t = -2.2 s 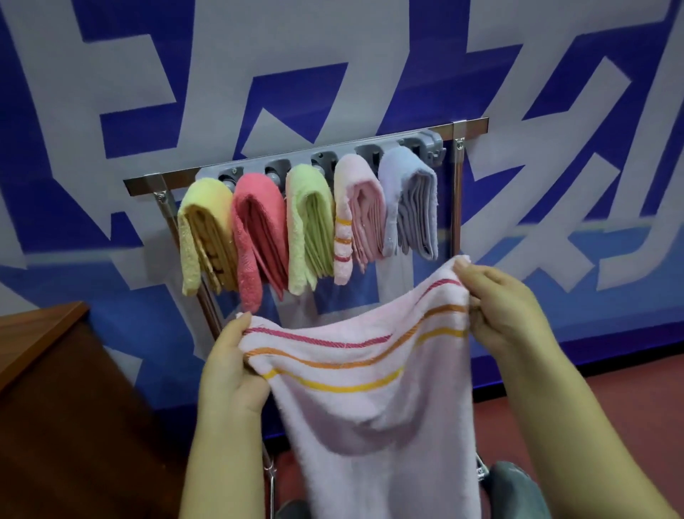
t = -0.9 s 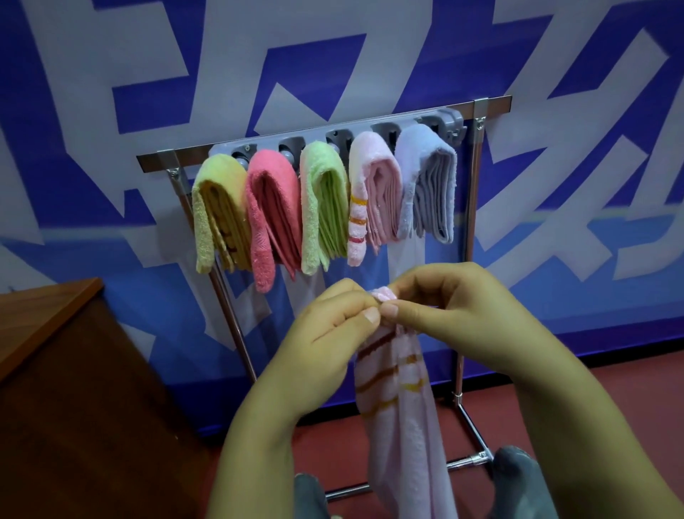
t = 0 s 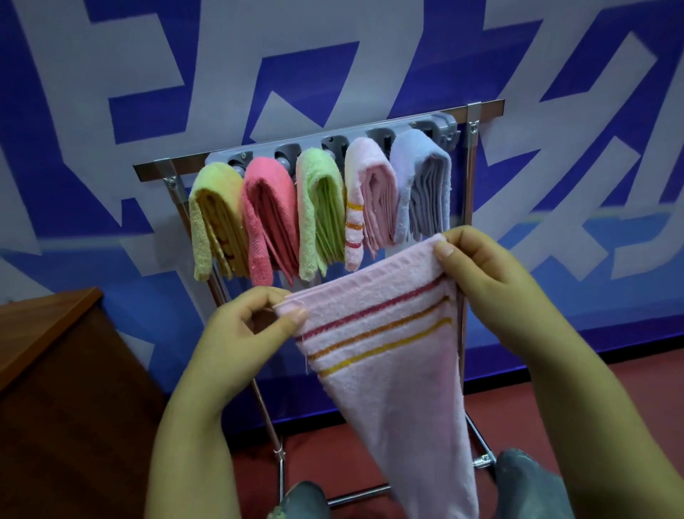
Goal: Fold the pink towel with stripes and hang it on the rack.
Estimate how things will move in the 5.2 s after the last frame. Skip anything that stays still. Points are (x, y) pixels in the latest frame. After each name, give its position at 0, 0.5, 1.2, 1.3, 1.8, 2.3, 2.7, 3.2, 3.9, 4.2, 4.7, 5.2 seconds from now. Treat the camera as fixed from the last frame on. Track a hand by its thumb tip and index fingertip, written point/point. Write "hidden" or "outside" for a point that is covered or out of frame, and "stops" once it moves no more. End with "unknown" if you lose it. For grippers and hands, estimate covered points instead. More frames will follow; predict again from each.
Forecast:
pink striped towel: (393, 375) (397, 372) (393, 391) (387, 397) (390, 408) (394, 400) (388, 391) (381, 386) (391, 390) (388, 391) (387, 381) (381, 369)
left hand: (318, 314)/(304, 317) (304, 297)/(285, 292) (355, 289)/(347, 295) (365, 292)/(356, 293) (360, 291)/(364, 285) (351, 305)/(374, 279) (353, 316)/(339, 307) (338, 270)/(328, 230) (388, 250)/(385, 239) (379, 238)/(385, 223) (359, 225)/(369, 212) (352, 212)/(361, 201)
right hand: (437, 243)/(429, 259) (478, 248)/(454, 254) (400, 267)/(390, 278) (390, 275)/(379, 279) (375, 293)/(366, 282) (386, 291)/(375, 280) (391, 283)/(378, 280) (398, 265)/(382, 264) (400, 272)/(381, 265) (396, 374)/(394, 349) (389, 364)/(399, 367) (398, 359)/(397, 313)

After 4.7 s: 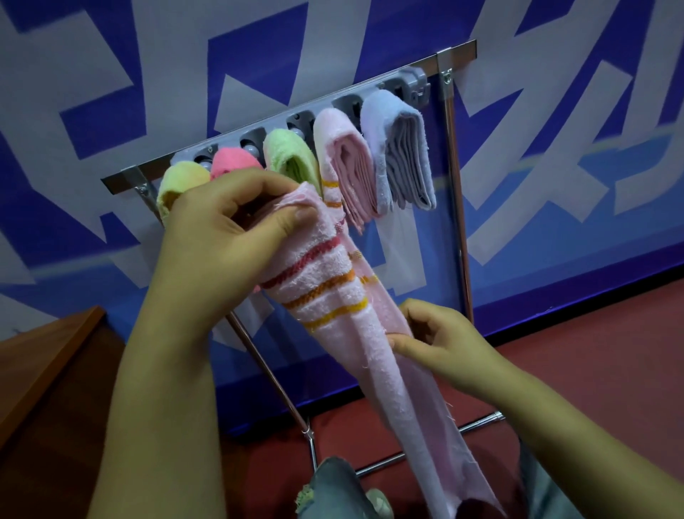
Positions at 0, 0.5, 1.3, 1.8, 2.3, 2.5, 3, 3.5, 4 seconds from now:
pink striped towel: (374, 358) (367, 348) (352, 354) (338, 354) (329, 361) (343, 386) (364, 422) (365, 401) (362, 407)
left hand: (315, 204)/(320, 189) (307, 192)/(313, 178) (275, 204)/(278, 188) (263, 207)/(262, 189) (283, 167)/(278, 158) (305, 235)/(307, 212) (310, 356)/(329, 347) (357, 370)/(332, 317) (336, 334)/(328, 284)
right hand: (381, 339)/(392, 341) (390, 333)/(380, 288) (382, 365)/(397, 376) (388, 363)/(396, 354) (384, 402)/(348, 414) (372, 377)/(348, 388) (368, 343)/(347, 303) (404, 281)/(349, 277) (367, 339)/(355, 268)

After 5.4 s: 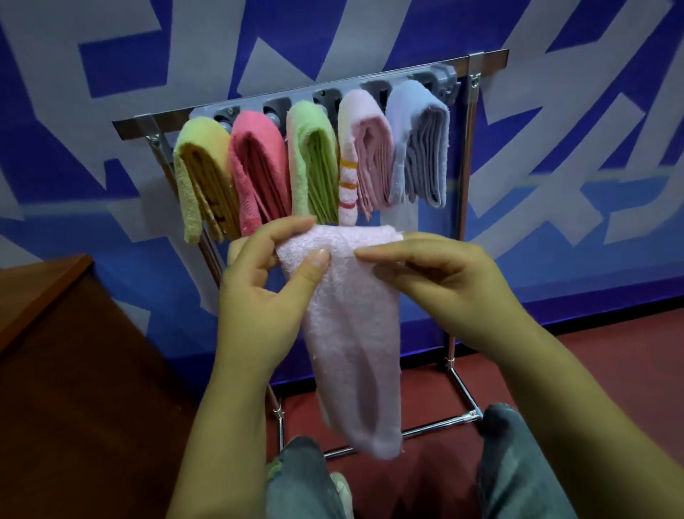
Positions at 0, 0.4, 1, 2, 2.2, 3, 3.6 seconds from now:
pink striped towel: (355, 337) (363, 337) (479, 263) (460, 38) (467, 45) (466, 114) (466, 117)
left hand: (327, 250)/(315, 215) (352, 226)/(347, 195) (413, 155)/(408, 130) (490, 56)/(423, 40) (468, 62)/(432, 20) (444, 84)/(450, 53) (445, 104)/(461, 66)
right hand: (379, 270)/(359, 234) (391, 279)/(373, 240) (475, 151)/(459, 141) outside outside (541, 33)/(534, 27) (520, 124)/(515, 118)

